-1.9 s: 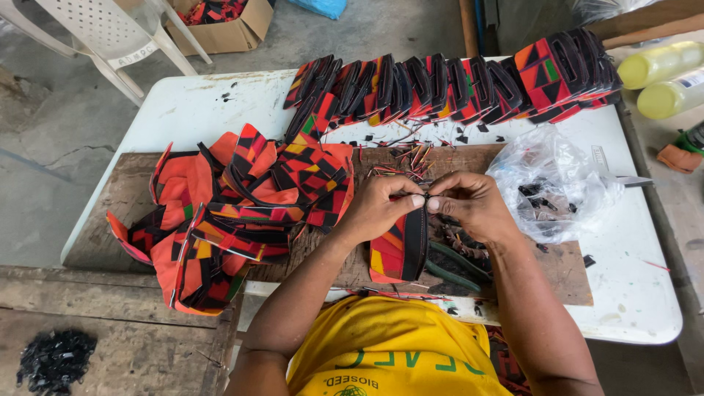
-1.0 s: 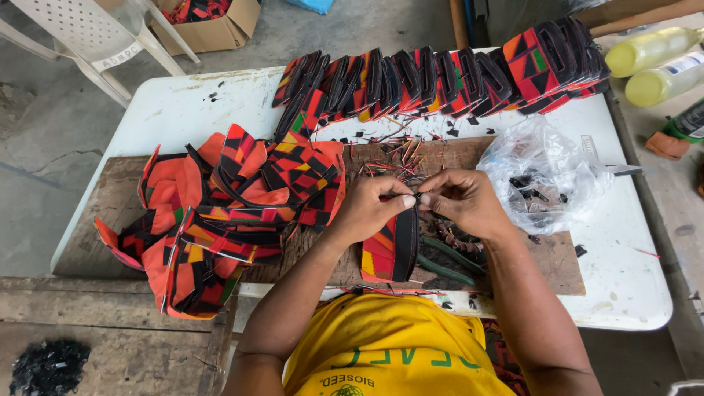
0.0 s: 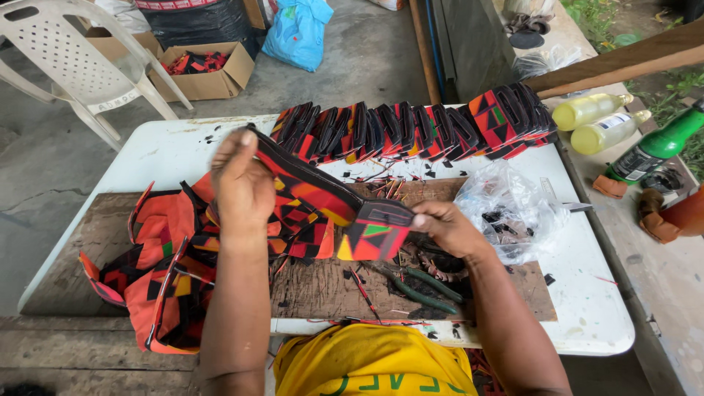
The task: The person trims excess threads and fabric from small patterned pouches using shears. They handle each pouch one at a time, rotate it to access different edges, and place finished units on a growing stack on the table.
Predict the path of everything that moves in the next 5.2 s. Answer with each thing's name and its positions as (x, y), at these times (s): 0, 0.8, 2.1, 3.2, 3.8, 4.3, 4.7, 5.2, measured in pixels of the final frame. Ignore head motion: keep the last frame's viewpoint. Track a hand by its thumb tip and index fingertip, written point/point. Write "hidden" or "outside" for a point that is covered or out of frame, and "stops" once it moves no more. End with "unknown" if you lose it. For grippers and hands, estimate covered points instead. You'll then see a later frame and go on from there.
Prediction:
patterned zipper pouch: (336, 204) (399, 289) (394, 290) (404, 303) (407, 289) (362, 204) (380, 195) (390, 255)
left hand: (253, 144)/(254, 142) (389, 250)/(394, 250) (395, 250)/(401, 244) (399, 254)/(401, 250) (395, 252)/(398, 249) (351, 155)/(355, 153) (378, 150)/(382, 150) (410, 203)/(412, 203)
right hand: (415, 222)/(407, 219) (408, 259)/(401, 225) (417, 259)/(414, 243) (420, 259)/(420, 238) (417, 262)/(423, 258) (397, 247)/(419, 237) (398, 241)/(419, 228) (415, 236)/(434, 210)

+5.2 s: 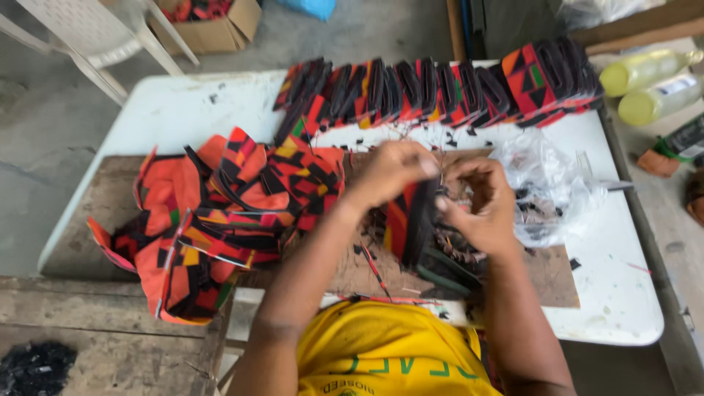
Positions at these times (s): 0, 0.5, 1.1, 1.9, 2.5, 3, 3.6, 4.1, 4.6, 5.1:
patterned zipper pouch: (409, 220) (491, 191) (435, 190) (425, 195) (411, 194) (408, 192) (415, 208) (412, 146) (419, 146) (413, 150)
left hand: (436, 164)/(438, 163) (511, 225)/(504, 159) (444, 222)/(424, 193) (419, 188)/(420, 184) (421, 184)/(413, 178) (400, 169)/(403, 175) (414, 187)/(417, 167) (385, 139)/(380, 138) (378, 158)/(374, 152) (372, 159)/(367, 153)
right hand: (439, 201)/(463, 172) (509, 165)/(493, 167) (435, 197)/(430, 185) (429, 192)/(435, 185) (422, 190)/(423, 186) (413, 188)/(417, 185) (423, 181)/(423, 176) (466, 161)/(455, 155) (437, 179)/(440, 178) (436, 179)/(440, 187)

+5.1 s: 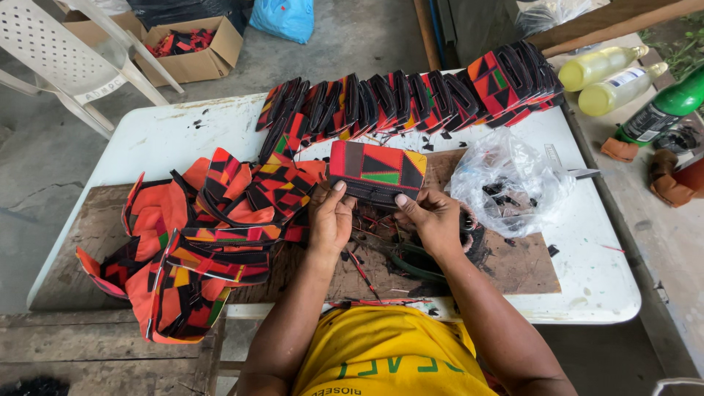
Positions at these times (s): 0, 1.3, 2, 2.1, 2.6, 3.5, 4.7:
patterned zipper pouch: (376, 174) (406, 167) (379, 152) (380, 152) (411, 174) (353, 157) (384, 188)
left hand: (340, 186)/(335, 181) (383, 155)/(375, 151) (334, 132)/(328, 138) (338, 129)/(332, 134) (385, 165)/(380, 152) (338, 182)/(334, 171) (355, 177)/(355, 164)
right hand: (401, 199)/(406, 206) (397, 210)/(388, 210) (386, 237)/(386, 205) (386, 229)/(383, 208) (396, 209)/(388, 201) (458, 320)/(446, 307) (398, 193)/(403, 193)

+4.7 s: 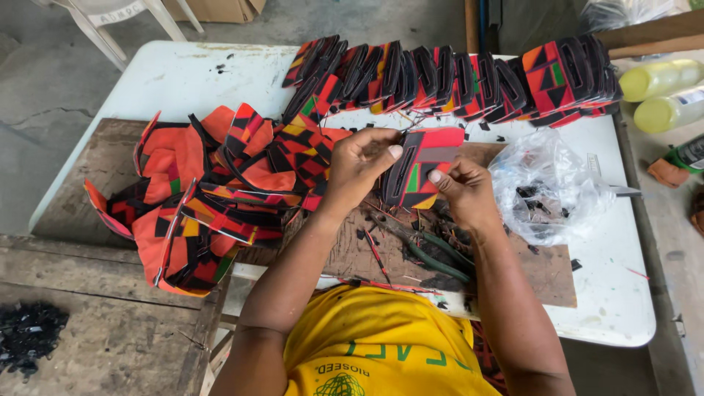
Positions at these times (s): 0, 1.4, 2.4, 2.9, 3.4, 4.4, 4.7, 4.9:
patterned zipper pouch: (422, 167) (379, 130) (379, 202) (392, 199) (386, 207) (364, 149) (393, 123) (398, 123)
green-handled pliers: (425, 247) (414, 249) (476, 191) (447, 197) (444, 201) (445, 205) (430, 238) (423, 240)
left hand: (396, 152)/(397, 138) (379, 144)/(367, 122) (396, 184)/(394, 173) (398, 200)/(395, 185) (399, 204)/(390, 191) (360, 150)/(354, 134) (382, 126)/(378, 104) (390, 127)/(386, 105)
right hand: (435, 175)/(439, 176) (431, 280)/(427, 247) (488, 218)/(483, 197) (490, 221)/(471, 194) (488, 225)/(474, 202) (467, 241)/(467, 216) (433, 264)/(438, 241) (456, 244)/(458, 219)

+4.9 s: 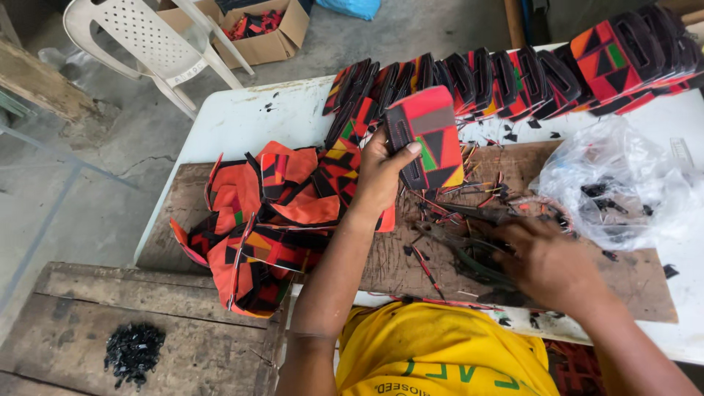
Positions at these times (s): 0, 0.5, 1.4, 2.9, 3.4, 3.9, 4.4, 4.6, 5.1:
patterned zipper pouch: (426, 140) (428, 151) (396, 131) (410, 133) (360, 117) (374, 133) (382, 132) (391, 132) (407, 142)
green-handled pliers: (468, 255) (475, 255) (457, 241) (442, 245) (426, 252) (439, 259) stops
large shears with wrapped handles: (493, 219) (493, 219) (493, 219) (493, 219) (493, 219) (475, 263) (529, 236) (501, 222) (526, 221)
left hand: (417, 145)/(411, 124) (415, 147)/(417, 134) (405, 161)/(394, 136) (418, 171)/(402, 134) (377, 138)/(367, 130) (400, 162)/(384, 143) (401, 159)/(379, 135) (411, 159)/(390, 132) (421, 171)/(404, 141)
right hand: (503, 259)/(504, 231) (529, 263)/(524, 237) (487, 272)/(483, 255) (450, 266)/(453, 259) (450, 276)/(446, 247) (507, 268)/(516, 242) (522, 236)/(543, 216) (506, 226)/(533, 203) (514, 213)/(523, 201)

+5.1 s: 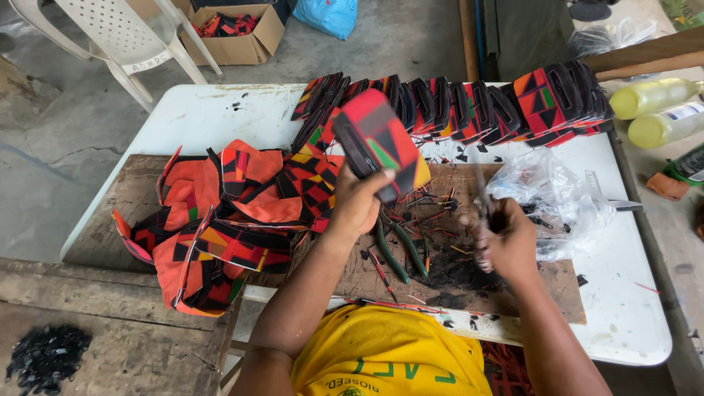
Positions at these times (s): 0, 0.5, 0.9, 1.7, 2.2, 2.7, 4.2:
patterned zipper pouch: (381, 145) (432, 213) (422, 189) (426, 214) (419, 218) stops
large shears with wrapped handles: (484, 215) (508, 174) (511, 172) (511, 188) (478, 232) (479, 236) (493, 238)
left hand: (391, 174)/(377, 145) (422, 202)/(423, 190) (425, 215)/(427, 197) (431, 195)/(428, 188) (418, 211)/(420, 202) (421, 215)/(423, 202) (423, 214)/(419, 200)
right hand: (471, 219)/(479, 209) (458, 201)/(479, 191) (477, 184)/(478, 185) (456, 208)/(478, 198) (468, 246)/(500, 219) (473, 249)/(505, 235) (493, 254)/(518, 238)

